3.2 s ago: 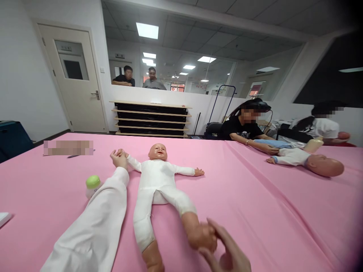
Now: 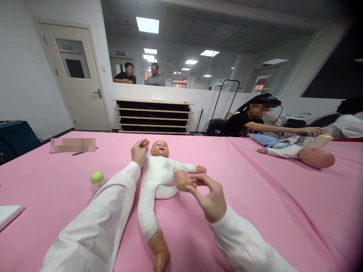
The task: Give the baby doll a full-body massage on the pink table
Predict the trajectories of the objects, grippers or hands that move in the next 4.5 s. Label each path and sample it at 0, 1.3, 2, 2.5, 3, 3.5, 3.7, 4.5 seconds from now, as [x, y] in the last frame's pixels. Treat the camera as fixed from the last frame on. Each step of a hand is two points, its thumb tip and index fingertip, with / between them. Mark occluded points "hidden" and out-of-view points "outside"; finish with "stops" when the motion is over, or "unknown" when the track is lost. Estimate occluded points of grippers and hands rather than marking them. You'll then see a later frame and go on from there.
left hand: [146, 147]/[146, 139] [142, 180]/[148, 167] unknown
right hand: [189, 184]/[190, 179] [211, 196]/[204, 190] [192, 183]/[190, 179] [185, 167]/[178, 167] [196, 154]/[198, 151] [157, 160]/[153, 154] [164, 153]/[162, 147] [199, 154]/[198, 150]

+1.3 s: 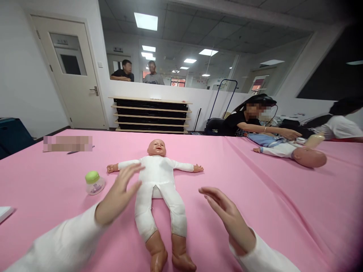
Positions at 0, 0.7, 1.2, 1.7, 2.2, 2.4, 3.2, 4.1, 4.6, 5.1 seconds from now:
right hand: [207, 195]/[201, 189] [189, 182]/[187, 178] [182, 166]/[175, 166] [193, 153]/[196, 150] [155, 160]/[150, 153] [161, 152]/[159, 147] [196, 153]/[196, 150] [171, 150]/[171, 145] [198, 159]/[196, 158] [189, 150]/[190, 146]

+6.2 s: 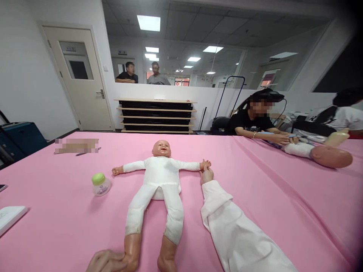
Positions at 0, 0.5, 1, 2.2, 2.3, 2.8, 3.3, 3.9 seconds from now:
right hand: [204, 162]/[204, 161] [205, 162]/[205, 160] [204, 163]/[202, 164] [204, 163]/[198, 163] [201, 164]/[197, 164] [207, 162]/[204, 164] [204, 165]/[204, 162] [127, 153]/[124, 150]

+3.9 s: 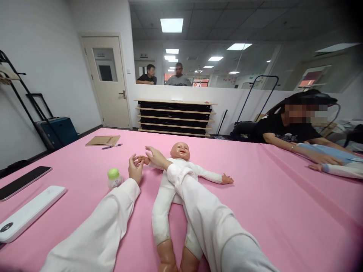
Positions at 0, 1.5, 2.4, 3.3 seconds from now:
left hand: [143, 160]/[136, 155] [138, 163]/[137, 164] [166, 257]/[166, 226] [162, 255]/[166, 246]
right hand: [147, 153]/[144, 149] outside [169, 229]/[160, 225] unknown

